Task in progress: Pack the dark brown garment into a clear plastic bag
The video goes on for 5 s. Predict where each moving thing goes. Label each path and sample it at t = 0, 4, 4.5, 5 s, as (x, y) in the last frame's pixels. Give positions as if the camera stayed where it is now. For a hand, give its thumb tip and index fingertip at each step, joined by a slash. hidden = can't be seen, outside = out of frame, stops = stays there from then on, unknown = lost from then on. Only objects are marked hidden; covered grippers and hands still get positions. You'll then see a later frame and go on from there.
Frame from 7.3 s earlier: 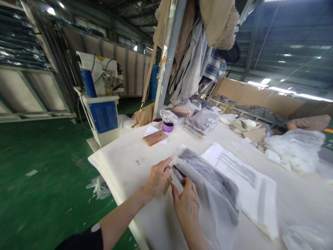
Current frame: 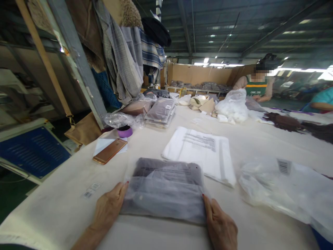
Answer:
right hand: (208, 205)/(201, 201) outside outside (170, 199)/(174, 208)

